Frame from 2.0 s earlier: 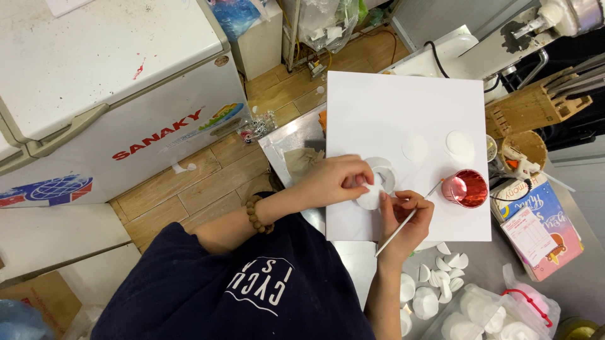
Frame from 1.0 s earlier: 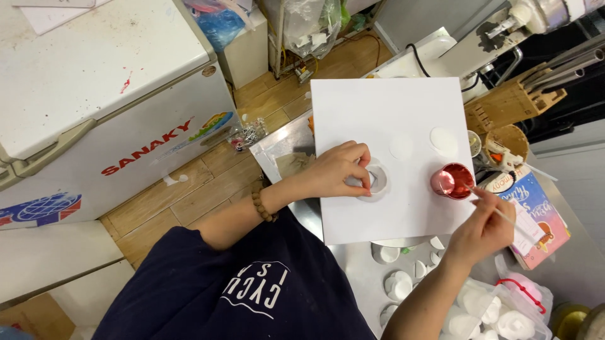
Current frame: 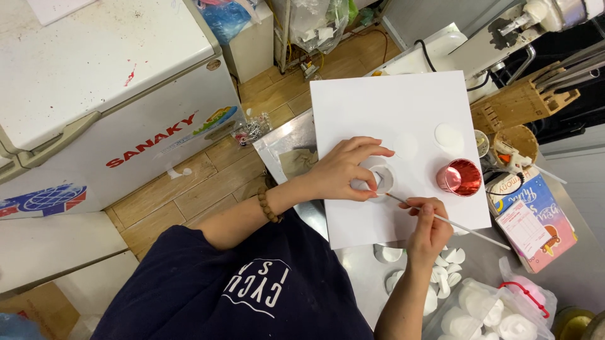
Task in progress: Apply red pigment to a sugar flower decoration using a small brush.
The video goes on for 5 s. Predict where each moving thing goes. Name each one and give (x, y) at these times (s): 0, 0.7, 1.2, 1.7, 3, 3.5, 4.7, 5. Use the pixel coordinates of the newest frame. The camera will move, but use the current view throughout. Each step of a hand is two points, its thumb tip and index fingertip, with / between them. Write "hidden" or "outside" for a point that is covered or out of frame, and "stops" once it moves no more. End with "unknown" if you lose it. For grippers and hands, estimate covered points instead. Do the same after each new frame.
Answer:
small white paintbrush: (448, 222) (502, 214) (422, 214) (427, 212) (440, 228) (417, 222) (414, 212) (414, 213)
round white petal disc: (406, 144) (406, 144) (406, 144) (406, 144) (418, 191) (379, 198) (374, 198) (374, 199)
left hand: (370, 197)/(365, 193) (369, 196)/(362, 191) (368, 197)/(363, 192) (366, 198)/(362, 193) (414, 212)/(418, 174) (360, 200)/(375, 180) (372, 178)/(386, 176) (370, 178)/(386, 176)
right hand: (428, 204)/(410, 202) (467, 185)/(472, 191) (395, 197)/(391, 193) (403, 198)/(400, 198) (428, 205)/(443, 209) (394, 198)/(421, 203) (385, 197)/(412, 193) (385, 197)/(412, 192)

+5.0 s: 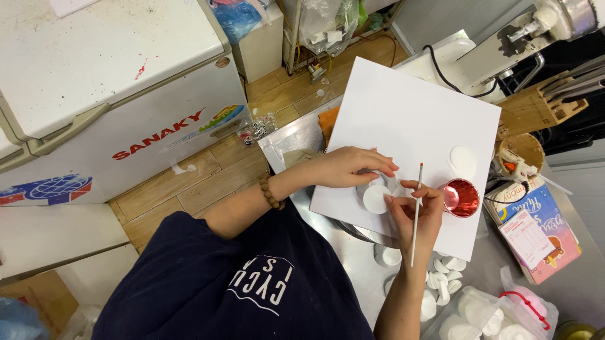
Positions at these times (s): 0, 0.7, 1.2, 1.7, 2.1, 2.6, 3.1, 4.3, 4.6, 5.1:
small white paintbrush: (417, 215) (405, 222) (419, 206) (501, 245) (444, 228) (422, 223) (425, 218) (475, 179) (446, 205) (422, 215)
round white petal disc: (463, 160) (463, 160) (463, 160) (463, 160) (463, 160) (463, 160) (463, 160) (472, 170) (397, 203) (381, 197)
left hand: (374, 178)/(390, 177) (375, 196)/(369, 190) (376, 196)/(365, 190) (375, 192)/(369, 188) (376, 193)/(370, 188) (374, 195)/(370, 188) (374, 196)/(370, 189) (370, 195)/(368, 192) (377, 199)/(375, 194) (378, 196)/(360, 196)
right hand: (388, 198)/(416, 195) (385, 198)/(401, 201) (407, 204)/(413, 199) (481, 211)/(467, 208) (426, 206)/(413, 203) (401, 200)/(395, 195) (404, 196)/(397, 194) (485, 172)/(492, 164) (408, 205)/(441, 203) (396, 196)/(422, 205)

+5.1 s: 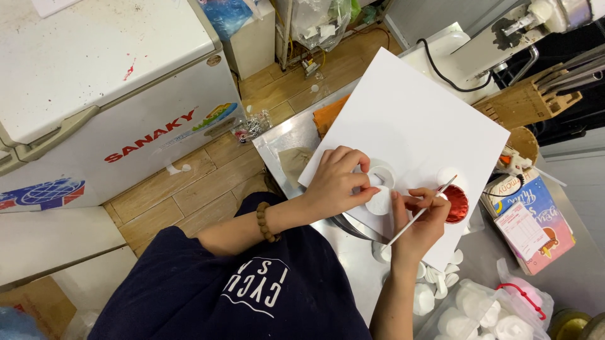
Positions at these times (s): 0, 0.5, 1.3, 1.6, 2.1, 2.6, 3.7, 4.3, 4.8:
small white paintbrush: (420, 212) (410, 212) (405, 207) (403, 207) (393, 206) (496, 245) (432, 232) (492, 233) (414, 223)
round white petal disc: (379, 200) (375, 199) (374, 194) (372, 193) (375, 187) hidden hidden hidden hidden
left hand: (376, 195)/(358, 195) (372, 192)/(354, 194) (371, 186)/(355, 186) (372, 187)/(360, 182) (373, 191)/(367, 184) (375, 188)/(371, 183) (374, 199)/(368, 190) (374, 209)/(366, 188) (372, 201)/(362, 190)
right hand: (394, 194)/(420, 202) (389, 192)/(410, 202) (389, 185)/(403, 197) (388, 185)/(401, 196) (383, 195)/(390, 196) (477, 217)/(474, 202) (406, 207)/(402, 206) (456, 208)/(460, 215) (386, 200)/(390, 195)

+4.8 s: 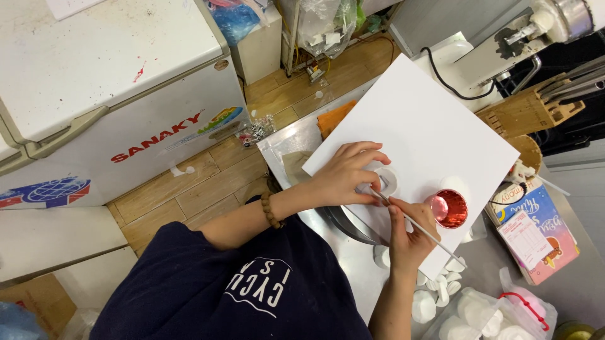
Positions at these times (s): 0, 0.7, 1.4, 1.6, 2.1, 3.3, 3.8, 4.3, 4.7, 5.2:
small white paintbrush: (418, 227) (508, 252) (523, 280) (513, 297) (473, 236) (466, 226) (458, 222) (516, 236) (487, 221) (466, 157)
square white cake board: (412, 164) (412, 164) (412, 164) (412, 164) (412, 164) (412, 164) (412, 164) (412, 164) (412, 164) (428, 158)
white sugar flower: (381, 182) (381, 182) (381, 182) (381, 182) (381, 182) (381, 182) (381, 182) (381, 182) (381, 182) (394, 188)
round white petal disc: hidden hidden hidden hidden hidden hidden hidden (488, 200) (461, 181) (436, 136)
left hand: (376, 205)/(367, 193) (373, 203)/(367, 193) (374, 198)/(402, 161) (377, 200)/(399, 159) (379, 192)/(390, 153) (383, 188)/(392, 156) (382, 189)/(391, 157) (385, 188)/(393, 157) (384, 190)/(391, 155) (389, 211)/(411, 171)
right hand: (391, 203)/(394, 199) (463, 216)/(456, 219) (513, 246)/(506, 247) (550, 271)/(543, 259) (468, 229)/(476, 231) (461, 226)/(465, 215) (458, 218)/(459, 213) (492, 209)/(516, 208) (464, 207)/(487, 194) (436, 151)/(454, 139)

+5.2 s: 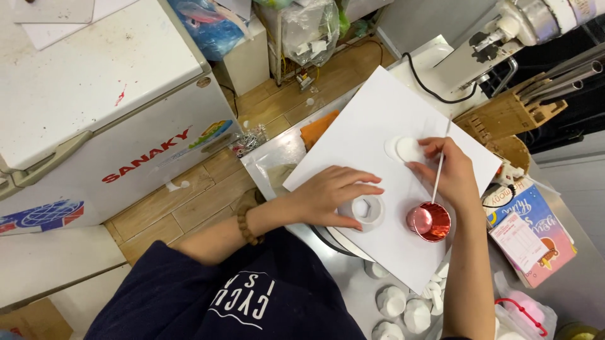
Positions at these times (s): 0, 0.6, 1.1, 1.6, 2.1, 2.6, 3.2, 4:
small white paintbrush: (440, 170) (515, 277) (490, 248) (411, 249) (401, 237) (396, 235) (395, 235) (389, 249)
round white petal disc: (409, 149) (412, 150) (405, 144) (392, 214) (377, 210) (376, 208) (375, 209) hidden
left hand: (361, 231)/(380, 191) (399, 164)/(408, 136) (401, 145)/(399, 137) (383, 210)/(388, 200) (370, 210)/(367, 193) (372, 224)/(370, 211) (371, 220)/(373, 206) (359, 219)/(359, 215)
right hand: (411, 164)/(428, 152) (513, 248)/(476, 242) (465, 215)/(452, 221) (391, 225)/(407, 224) (385, 208)/(399, 215) (386, 206)/(395, 213) (390, 206)/(396, 213) (376, 224)/(383, 229)

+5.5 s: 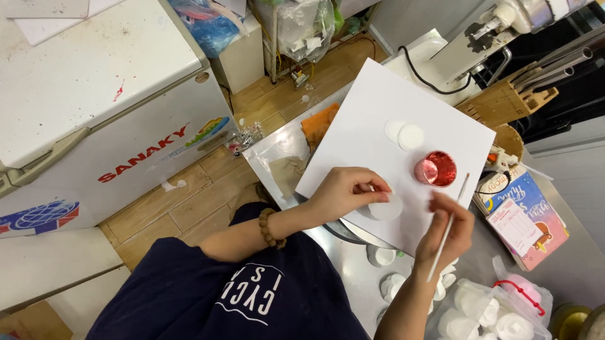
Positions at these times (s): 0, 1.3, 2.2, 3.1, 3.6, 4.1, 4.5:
small white paintbrush: (447, 229) (415, 218) (401, 235) (407, 234) (404, 217) (491, 209) (486, 207)
round white petal disc: (385, 205) (379, 205) (375, 213) (378, 216) hidden hidden hidden
left hand: (387, 201)/(386, 194) (365, 216)/(395, 179) (369, 216)/(363, 204) (372, 220)/(364, 211) (368, 212)/(366, 207) (374, 219)/(363, 204) (371, 217)/(360, 204)
right hand: (441, 204)/(448, 199) (384, 205)/(403, 201) (379, 216)/(397, 228) (383, 218)/(403, 229) (384, 219)/(393, 212) (462, 188)/(465, 188) (463, 189)/(465, 190)

